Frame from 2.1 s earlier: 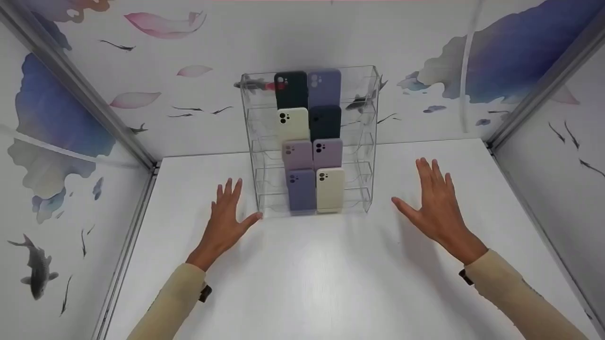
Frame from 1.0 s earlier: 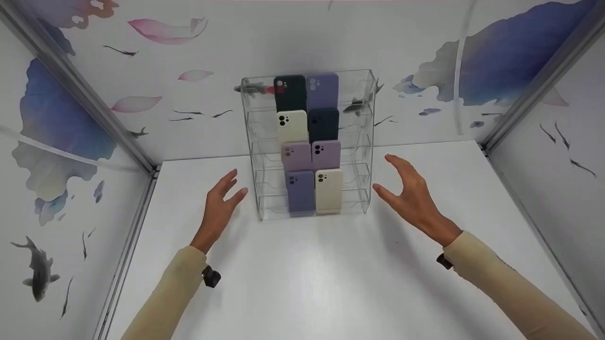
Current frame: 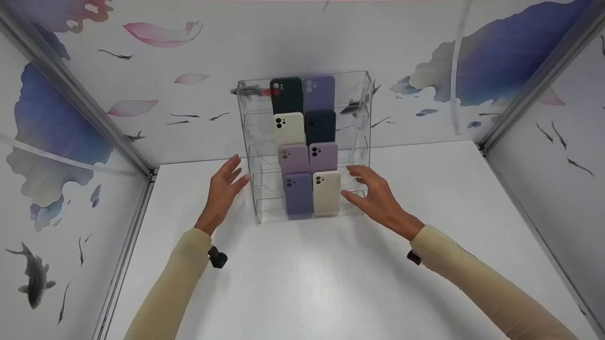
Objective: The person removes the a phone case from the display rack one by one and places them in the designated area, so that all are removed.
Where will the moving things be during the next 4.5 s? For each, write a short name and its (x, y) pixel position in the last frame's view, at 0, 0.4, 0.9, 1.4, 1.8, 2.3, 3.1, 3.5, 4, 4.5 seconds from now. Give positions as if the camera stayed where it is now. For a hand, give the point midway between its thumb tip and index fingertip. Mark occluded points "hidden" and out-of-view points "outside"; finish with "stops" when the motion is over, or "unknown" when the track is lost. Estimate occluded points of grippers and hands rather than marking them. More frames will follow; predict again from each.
cream phone case: (326, 194) (326, 194) (326, 194) (326, 194) (325, 193) (330, 192) (333, 187) (328, 196) (318, 209) (312, 217)
left hand: (250, 166) (251, 162) (256, 161) (255, 150) (257, 146) stops
right hand: (348, 181) (341, 179) (338, 179) (340, 179) (340, 178) (344, 178) (350, 175) (344, 183) (333, 195) (326, 201)

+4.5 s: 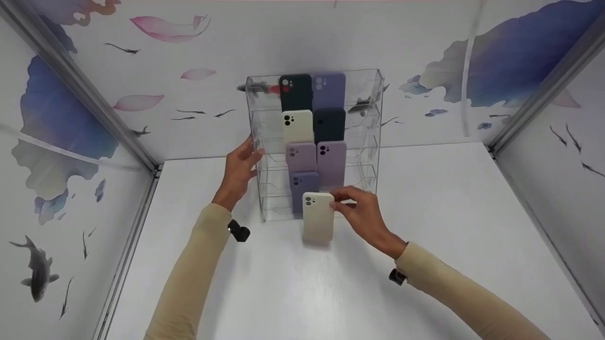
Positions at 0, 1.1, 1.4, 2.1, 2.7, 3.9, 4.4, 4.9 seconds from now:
cream phone case: (319, 217) (298, 238) (293, 245) (285, 254) stops
right hand: (333, 201) (312, 216) (306, 221) (299, 230) (299, 230) (326, 213) (333, 203) (333, 189)

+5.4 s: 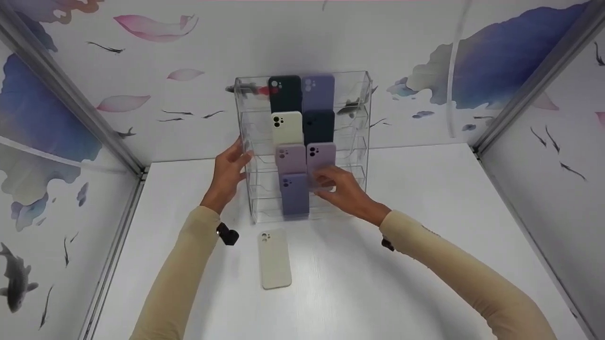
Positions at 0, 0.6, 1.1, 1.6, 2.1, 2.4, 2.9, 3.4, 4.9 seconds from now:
blue-violet phone case: (295, 195) (295, 195) (294, 196) (297, 195) (306, 195) (307, 203) (310, 220) (310, 230) (304, 251)
right hand: (318, 186) (312, 184) (309, 183) (312, 183) (322, 182) (322, 191) (325, 204) (324, 215) (318, 227)

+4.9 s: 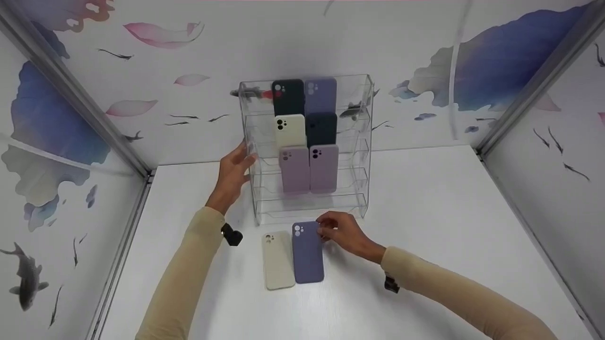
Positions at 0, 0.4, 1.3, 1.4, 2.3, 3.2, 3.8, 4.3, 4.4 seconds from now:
right hand: (321, 228) (320, 231) (319, 233) (319, 234) (322, 223) (343, 194) (349, 177) (346, 162) (346, 161)

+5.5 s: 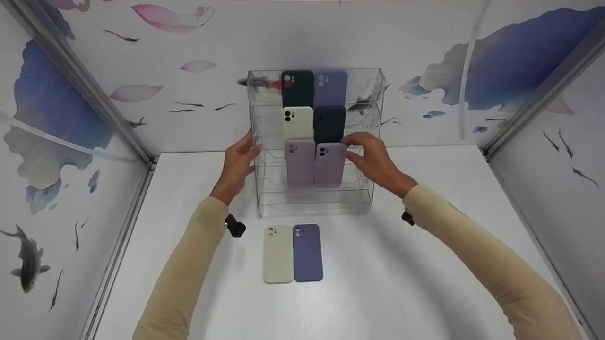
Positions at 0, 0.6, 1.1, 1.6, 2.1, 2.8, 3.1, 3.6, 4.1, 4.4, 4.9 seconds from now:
lilac pink phone case: (330, 164) (337, 157) (346, 161) (353, 166) (359, 173) (362, 192) (362, 200) (359, 212) (355, 224) (350, 227) (343, 238)
right hand: (346, 150) (355, 143) (366, 146) (375, 151) (380, 159) (381, 178) (380, 187) (376, 199) (369, 208) (366, 210) (359, 217)

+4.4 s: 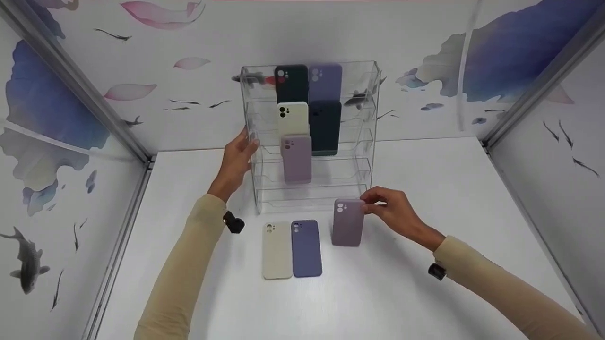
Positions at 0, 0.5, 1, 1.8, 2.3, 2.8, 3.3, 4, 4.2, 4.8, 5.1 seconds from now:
lilac pink phone case: (348, 222) (341, 233) (335, 242) (334, 245) stops
right hand: (363, 205) (357, 212) (347, 217) (345, 220) (344, 220) (344, 221) (344, 208) (351, 179) (348, 175) (345, 171) (347, 169)

